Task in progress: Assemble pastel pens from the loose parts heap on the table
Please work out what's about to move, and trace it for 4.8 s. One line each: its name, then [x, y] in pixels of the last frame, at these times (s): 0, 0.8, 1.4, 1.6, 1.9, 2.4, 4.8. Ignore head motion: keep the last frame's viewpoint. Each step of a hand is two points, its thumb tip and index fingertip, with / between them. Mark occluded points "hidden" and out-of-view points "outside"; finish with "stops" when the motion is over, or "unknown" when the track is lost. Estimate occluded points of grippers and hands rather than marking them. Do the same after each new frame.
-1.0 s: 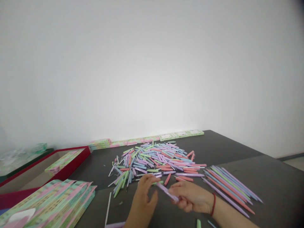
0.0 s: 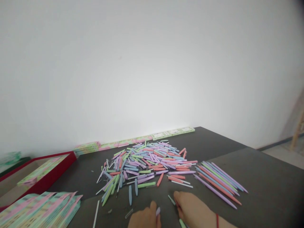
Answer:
purple pen barrel: [158, 212] [158, 205] [164, 207] [163, 207] [164, 208] [165, 208] [140, 191]
small blue pen plunger: [191, 220] [170, 217] [165, 215] stops
left hand: [153, 216]/[154, 213] [153, 213]/[155, 209] [156, 217]/[159, 207] [156, 217]/[159, 207] unknown
right hand: [182, 207]/[176, 207] [178, 218]/[174, 217] [150, 169]/[146, 172] [145, 174]/[141, 174] [151, 167]/[146, 167] [126, 177]/[123, 179] [147, 186]/[148, 188]

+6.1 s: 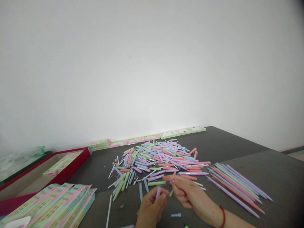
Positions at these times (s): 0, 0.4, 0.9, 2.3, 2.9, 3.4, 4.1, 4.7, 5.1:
purple pen barrel: [158, 194] [156, 193] [157, 192] [159, 196] [160, 197] [154, 192] [156, 193] [154, 194] [156, 187]
small purple pen plunger: hidden hidden hidden [171, 197] [171, 198] [167, 190] [167, 193] [167, 187] [168, 188]
left hand: [165, 194]/[167, 196] [164, 193]/[164, 195] [165, 193]/[164, 195] [166, 197]/[165, 200] [169, 197]/[168, 203] [163, 190]/[163, 196] [165, 192]/[165, 199] [154, 183]/[156, 185] [152, 181]/[151, 184]
right hand: [172, 180]/[166, 183] [169, 188]/[168, 191] [169, 186]/[164, 187] [171, 195]/[163, 186] [174, 201]/[162, 180] [171, 192]/[169, 192] [169, 195]/[167, 197] [166, 191]/[169, 193] [176, 192]/[174, 193]

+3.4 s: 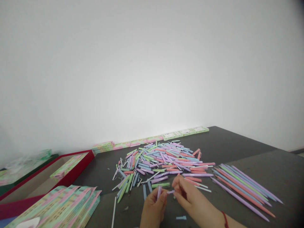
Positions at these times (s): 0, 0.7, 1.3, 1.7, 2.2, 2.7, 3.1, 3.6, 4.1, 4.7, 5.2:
purple pen barrel: [159, 194] [160, 195] [159, 196] [160, 189] [166, 192] [170, 194] [177, 212] hidden hidden [168, 199] [167, 200]
small purple pen plunger: [171, 192] [172, 195] [171, 188] [172, 190] [178, 189] hidden hidden hidden hidden hidden hidden
left hand: [167, 192]/[168, 198] [170, 194]/[170, 201] [158, 184]/[160, 186] [156, 183]/[155, 186] [162, 190]/[162, 193] [167, 194]/[169, 194] [174, 201]/[177, 207] [172, 213]/[175, 205] [171, 209]/[176, 206] [171, 197]/[171, 207] [170, 199]/[171, 209]
right hand: [176, 194]/[174, 193] [174, 197]/[172, 199] [170, 192]/[173, 195] [181, 194]/[178, 195] [182, 191]/[179, 193] [179, 189]/[176, 191] [172, 192]/[174, 197] outside outside [202, 201]/[196, 186] [183, 200]/[179, 199]

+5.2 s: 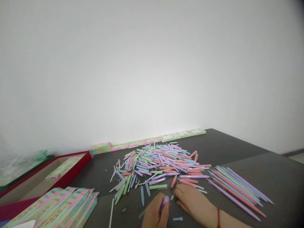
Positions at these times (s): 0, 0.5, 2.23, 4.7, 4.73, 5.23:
purple pen barrel: [165, 201] [170, 211] hidden [169, 211] stops
left hand: [167, 201]/[168, 211] [173, 213]/[174, 217] unknown
right hand: [181, 201]/[176, 201] [151, 178]/[151, 179] [157, 183]/[155, 185] outside outside [187, 205]/[184, 205]

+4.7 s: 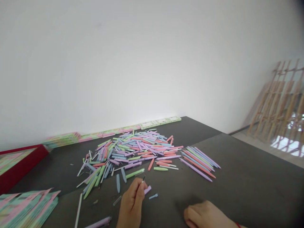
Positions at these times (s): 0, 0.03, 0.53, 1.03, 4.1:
white pen refill: [143, 181] [143, 181] [140, 177] [136, 175] [138, 179]
left hand: [144, 184]/[145, 196] [143, 184]/[145, 195] [140, 181]/[142, 192] [136, 180]/[139, 189] [136, 184]/[141, 190]
right hand: [187, 220]/outside [180, 218]/[182, 224] [161, 183]/[159, 184] [154, 190]/[150, 191] [109, 162]/[111, 157]

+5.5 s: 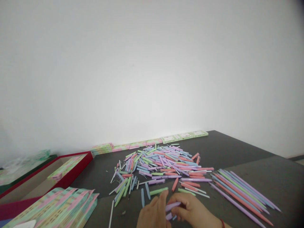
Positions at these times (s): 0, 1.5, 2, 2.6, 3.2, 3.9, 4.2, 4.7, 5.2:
purple pen barrel: [169, 217] [157, 195] [163, 202] [168, 204] [169, 207] [168, 206] [168, 206] [159, 194] [154, 206]
purple pen upper tube: [173, 206] [189, 187] [180, 199] [178, 204] [182, 207] [181, 205] [180, 205] [175, 202] [172, 223]
white pen refill: hidden [172, 190] [170, 201] hidden hidden hidden hidden hidden hidden
left hand: [159, 222]/[167, 192] [157, 194]/[159, 198] [160, 204]/[165, 204] [162, 207]/[169, 206] [165, 209]/[171, 209] [165, 208]/[171, 209] [165, 209]/[171, 208] [152, 187]/[147, 176] [148, 192]/[153, 191]
right hand: [173, 211]/[168, 211] [191, 185]/[187, 189] [182, 199]/[179, 199] [178, 198]/[179, 212] [180, 212]/[181, 210] [181, 211]/[182, 209] [181, 209]/[181, 213] [177, 203]/[175, 214] [175, 223]/outside

